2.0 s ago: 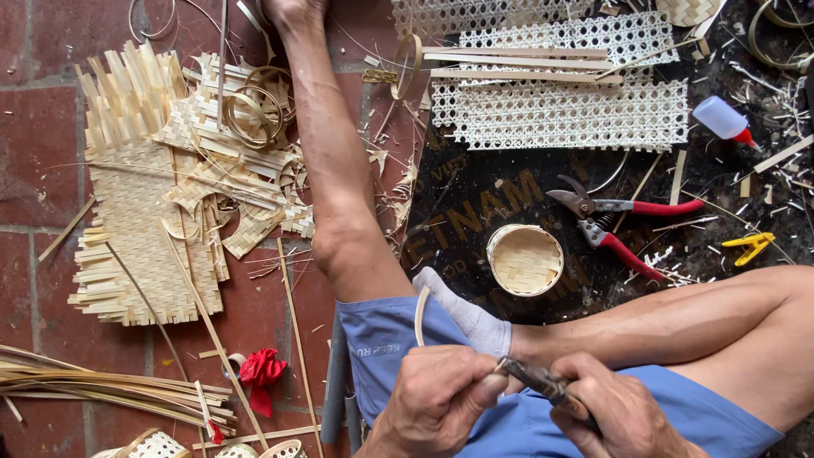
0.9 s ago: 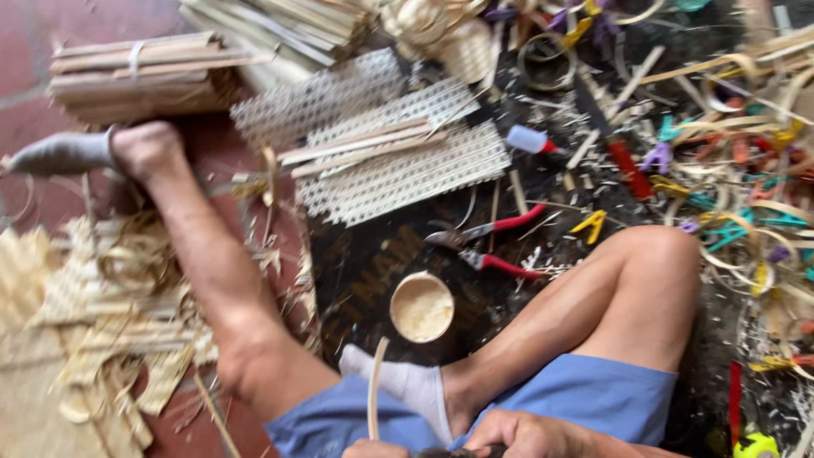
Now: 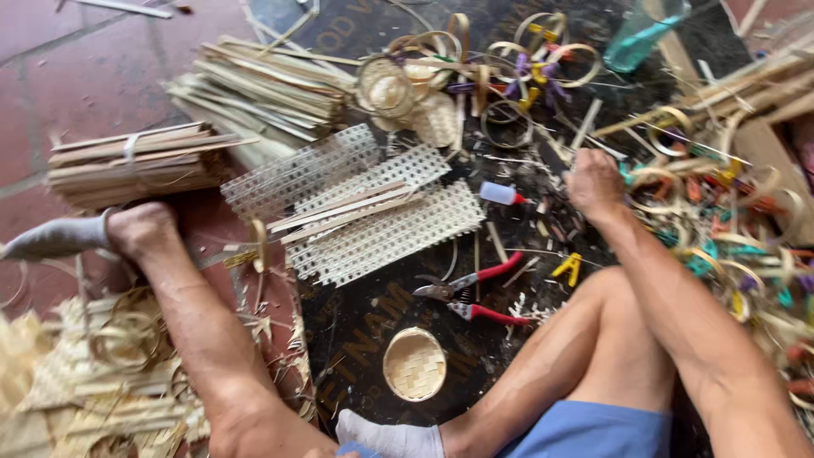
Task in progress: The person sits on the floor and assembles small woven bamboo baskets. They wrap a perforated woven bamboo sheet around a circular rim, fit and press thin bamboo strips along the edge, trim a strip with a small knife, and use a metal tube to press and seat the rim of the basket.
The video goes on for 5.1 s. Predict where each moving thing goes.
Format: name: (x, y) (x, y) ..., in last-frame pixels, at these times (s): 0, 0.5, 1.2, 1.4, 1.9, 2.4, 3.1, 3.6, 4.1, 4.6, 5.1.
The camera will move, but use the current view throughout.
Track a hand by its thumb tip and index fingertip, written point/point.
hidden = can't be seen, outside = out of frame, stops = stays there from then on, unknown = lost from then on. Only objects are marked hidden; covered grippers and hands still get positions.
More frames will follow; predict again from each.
thin curved bamboo strip: (369, 453) (419, 457) outside outside outside outside (542, 401) (515, 398) (486, 395) (453, 392) (460, 444)
red-handled knife: (560, 150) (590, 286) outside outside outside outside (474, 409) (540, 314) (577, 208) (546, 241) (546, 241)
left hand: (287, 331)/(264, 310) outside/(410, 439) outside outside outside outside/(417, 451) (425, 419)/(407, 395) (279, 308)/(282, 309) (246, 305)/(253, 314) (392, 441)/(407, 433) outside
right hand: (557, 161)/(566, 146) (522, 275)/(502, 257) outside outside outside outside (481, 440)/(455, 428) (526, 256)/(530, 237) (560, 170)/(560, 155) (533, 346)/(507, 330) (540, 366)/(518, 374)

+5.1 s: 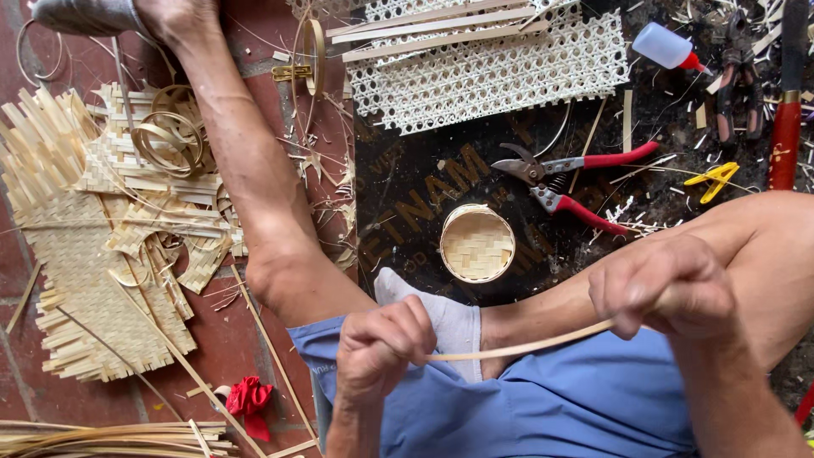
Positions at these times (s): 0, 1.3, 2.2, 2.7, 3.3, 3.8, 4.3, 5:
small round woven bamboo basket: (477, 243) (477, 234) (470, 233) (466, 229) (472, 230) (470, 228) (471, 229) (472, 240)
thin curved bamboo strip: (521, 347) (479, 212) (475, 220) (479, 216) (488, 212) (482, 215) (482, 216) (484, 245)
left hand: (397, 353)/(410, 352) (478, 295)/(481, 269) (460, 294)/(470, 283) (462, 296)/(467, 286) (467, 289)/(469, 284) (464, 291)/(475, 280) (463, 294)/(470, 277) (462, 332)/(465, 313)
right hand: (657, 294)/(622, 296) (516, 311)/(498, 287) (509, 308)/(489, 280) (507, 298)/(498, 278) (510, 281)/(498, 260) (507, 288)/(499, 275) (505, 287)/(498, 279) (514, 311)/(500, 291)

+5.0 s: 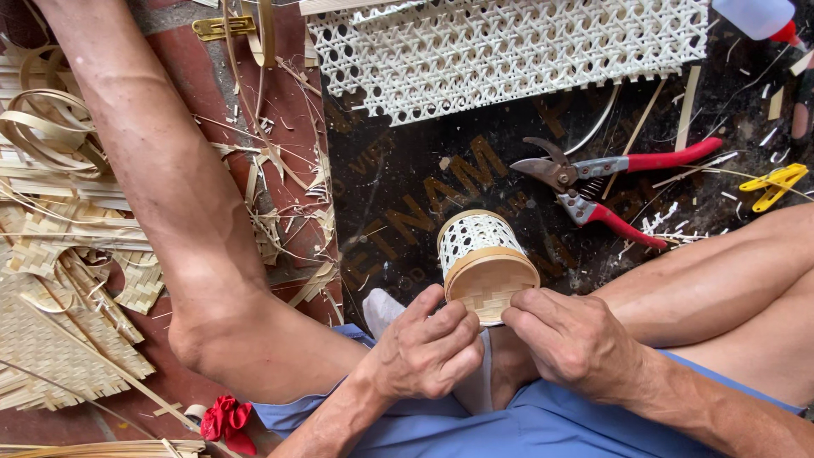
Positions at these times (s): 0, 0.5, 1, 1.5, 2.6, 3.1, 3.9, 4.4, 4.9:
small round woven bamboo basket: (487, 265) (476, 244) (473, 242) (476, 245) (464, 243) (453, 230) (442, 227) stops
thin curved bamboo strip: (492, 253) (479, 218) (473, 206) (477, 212) hidden hidden hidden hidden hidden
left hand: (469, 358)/(472, 339) (472, 319)/(484, 293) (473, 301)/(483, 285) (479, 311)/(486, 296) (432, 292)/(448, 280) (413, 236)/(411, 224) (458, 280)/(451, 283) (463, 275)/(453, 287) (465, 285)/(462, 283)
right hand: (528, 331)/(514, 313) (515, 311)/(496, 286) (521, 226)/(507, 206) (519, 247)/(501, 218) (526, 216)/(492, 214) (503, 263)/(499, 233) (494, 266)/(502, 253) (486, 267)/(495, 261) (489, 263)/(501, 257)

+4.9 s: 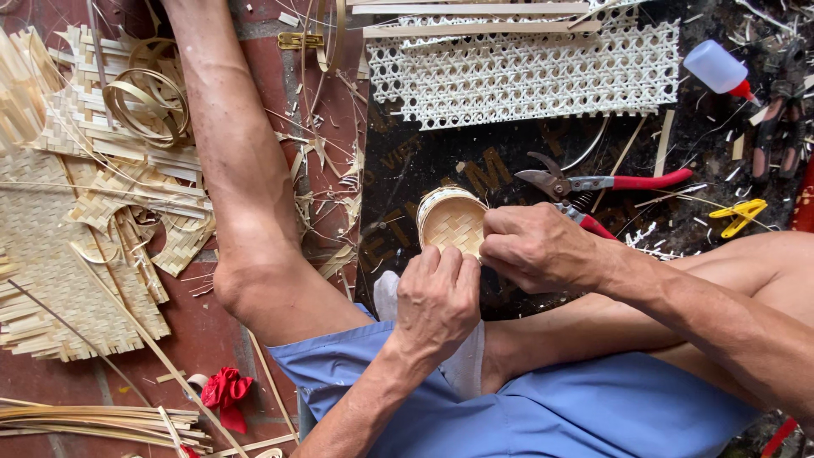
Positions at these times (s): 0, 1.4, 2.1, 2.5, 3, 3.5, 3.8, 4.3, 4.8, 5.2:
left hand: (468, 276)/(465, 274) (456, 273)/(454, 261) (457, 272)/(453, 261) (444, 268)/(445, 261) (438, 263)/(444, 246) (436, 264)/(442, 257) (440, 263)/(441, 250) (439, 261)/(416, 206) (436, 254)/(428, 228) (462, 282)/(460, 261)
right hand: (491, 261)/(502, 255) (486, 258)/(502, 239) (492, 247)/(495, 236) (478, 245)/(491, 235) (473, 247)/(485, 238) (481, 247)/(489, 238) (489, 254)/(488, 243) (470, 254)/(482, 251) (479, 259)/(479, 252) (490, 271)/(482, 257)

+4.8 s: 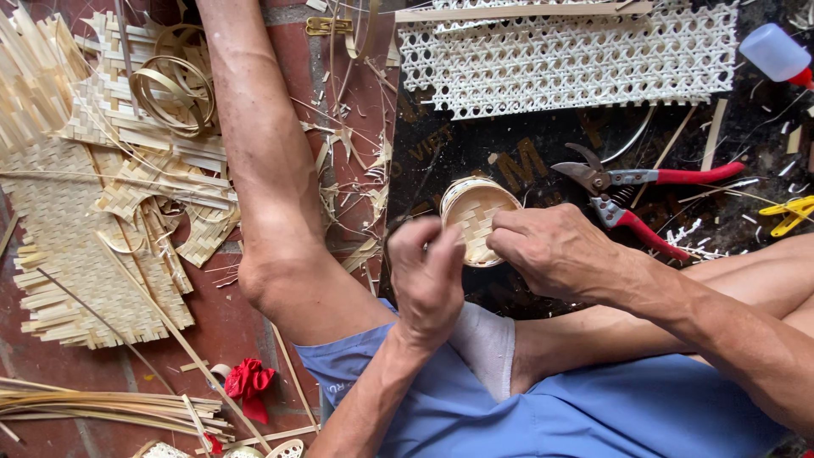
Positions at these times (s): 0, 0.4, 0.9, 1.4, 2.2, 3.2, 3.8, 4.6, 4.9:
small round woven bamboo basket: (480, 220) (480, 223) (480, 221) (479, 223) (478, 220) (493, 253) (493, 261) (504, 256) (515, 268)
left hand: (464, 248)/(458, 222) (490, 278)/(490, 256) (480, 274)/(491, 256) (490, 271)/(493, 254) (496, 268)/(496, 257) (464, 239)/(462, 219) (474, 232)/(472, 228) (476, 234)/(478, 220) (489, 251)/(488, 240)
right hand: (509, 255)/(509, 248) (520, 267)/(512, 252) (514, 266)/(507, 254) (521, 244)/(516, 232) (514, 246)/(520, 234) (501, 219)/(495, 206) (489, 224)/(486, 223) (506, 226)/(501, 212) (536, 250)/(535, 242)

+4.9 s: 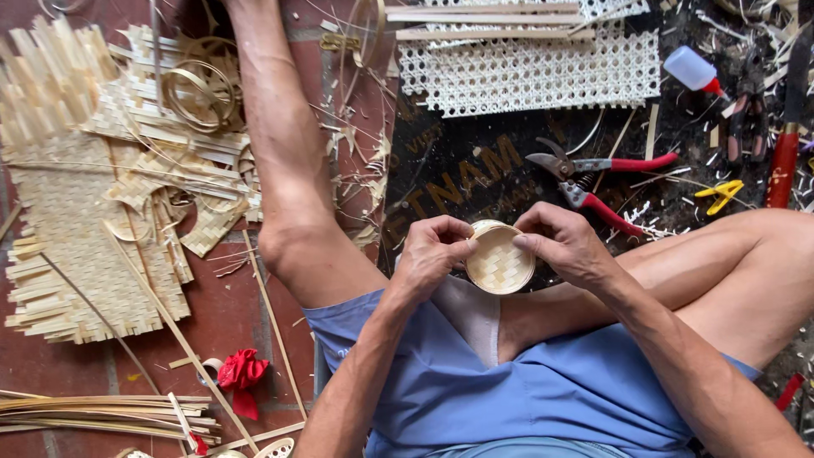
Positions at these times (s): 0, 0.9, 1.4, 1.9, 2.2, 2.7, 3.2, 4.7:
small round woven bamboo basket: (499, 257) (491, 241) (493, 256) (501, 275) (503, 288) (509, 296) (517, 289) (521, 313)
left hand: (475, 242)/(474, 234) (457, 264)/(457, 216) (451, 236)/(471, 252) (462, 245)/(478, 249) (469, 253)/(480, 260) (478, 284)/(479, 264) (490, 275)/(499, 242) (502, 311)/(491, 300)
right hand: (516, 238)/(515, 233) (530, 246)/(521, 229) (533, 256)/(533, 231) (535, 254)/(531, 237) (535, 256)/(528, 251) (528, 272)/(524, 253) (515, 260)/(523, 252) (534, 317)/(532, 284)

